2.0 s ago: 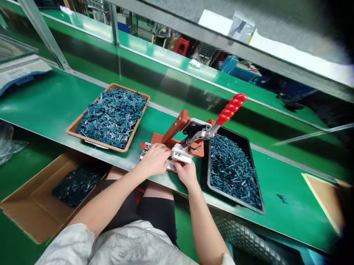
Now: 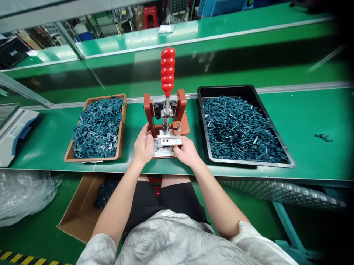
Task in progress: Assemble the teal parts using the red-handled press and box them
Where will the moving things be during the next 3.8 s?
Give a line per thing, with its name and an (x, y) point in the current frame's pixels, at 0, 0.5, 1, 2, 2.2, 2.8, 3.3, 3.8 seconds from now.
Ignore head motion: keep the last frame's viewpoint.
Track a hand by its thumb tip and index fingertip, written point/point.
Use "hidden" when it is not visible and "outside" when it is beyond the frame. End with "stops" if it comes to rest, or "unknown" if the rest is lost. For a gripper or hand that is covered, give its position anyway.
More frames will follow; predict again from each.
large red press lever: (168, 71) (166, 69) (162, 73) (155, 80) stops
left hand: (149, 134)/(150, 123) (172, 66)/(185, 45) (178, 76)/(194, 69) (134, 145)/(135, 143) (146, 177)/(140, 165) (126, 187)/(133, 183) (87, 172)/(88, 163) (111, 141)/(113, 134)

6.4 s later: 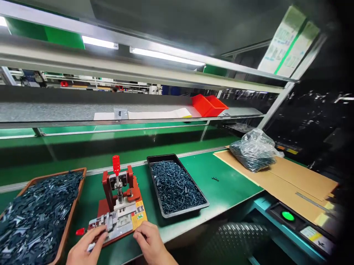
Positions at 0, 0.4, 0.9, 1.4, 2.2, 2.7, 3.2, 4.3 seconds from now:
flat teal plastic part: (100, 236) (108, 223) (114, 219) hidden hidden hidden hidden hidden
left hand: (108, 232)/(107, 228) (115, 218)/(117, 215) (115, 218)/(119, 216) (119, 220)/(122, 220) (125, 225)/(124, 220) (122, 222)/(123, 221) (121, 222)/(121, 218) (85, 211)/(86, 197)
right hand: (135, 232)/(134, 239) (141, 227)/(136, 225) (142, 225)/(140, 226) (139, 226)/(140, 222) (129, 216)/(126, 211) (125, 220)/(117, 216) (127, 216)/(120, 212) (129, 216)/(122, 212)

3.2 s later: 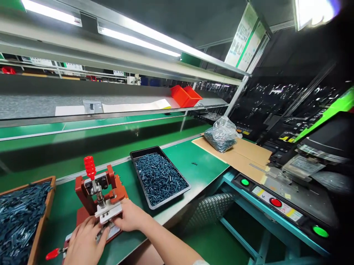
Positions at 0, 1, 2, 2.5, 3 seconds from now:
large red press lever: (90, 167) (90, 167) (90, 167) (98, 203) (95, 161)
left hand: (107, 228)/(105, 223) (55, 230)/(56, 213) (81, 211)/(80, 190) (96, 215)/(109, 195) (92, 164)/(104, 165)
right hand: (112, 220)/(104, 219) (115, 219)/(105, 218) (119, 220)/(112, 218) unknown

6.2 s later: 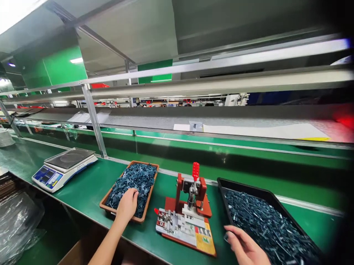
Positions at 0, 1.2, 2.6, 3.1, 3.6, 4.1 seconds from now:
slim teal plastic part: (226, 237) (205, 233) hidden hidden hidden hidden
left hand: (136, 191)/(138, 193) (178, 215)/(179, 217) (186, 231)/(186, 227) (186, 230)/(187, 227) (185, 228)/(187, 225) (164, 186)/(164, 181)
right hand: (223, 233)/(221, 229) (204, 234)/(201, 234) (192, 226)/(188, 219) stops

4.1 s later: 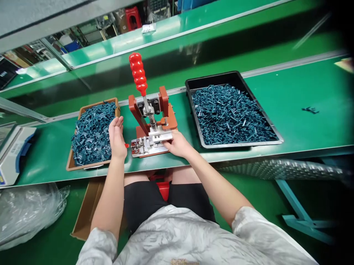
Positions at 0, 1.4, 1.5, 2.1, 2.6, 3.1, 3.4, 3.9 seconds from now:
large red press lever: (138, 73) (150, 123) (148, 115) (134, 78) stops
small red toggle clamp handle: (127, 146) (127, 146) (128, 146) (136, 146) (131, 151) (123, 151) (121, 150) (122, 147)
left hand: (119, 127)/(121, 118) (162, 132)/(178, 125) (158, 116)/(175, 102) (140, 142)/(140, 136) (130, 142)/(137, 147) (119, 143)/(128, 151) (132, 148)/(128, 142) (162, 177)/(162, 166)

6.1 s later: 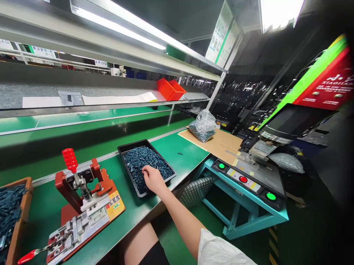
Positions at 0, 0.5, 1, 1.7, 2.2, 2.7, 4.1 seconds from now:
flat teal plastic part: hidden hidden hidden (61, 248) (68, 254) (79, 227) hidden
right hand: (145, 172)/(140, 171) (105, 224)/(107, 223) (114, 204)/(111, 204) (117, 202)/(114, 202) (121, 202)/(117, 206) (121, 204)/(118, 207) (101, 212)/(101, 206)

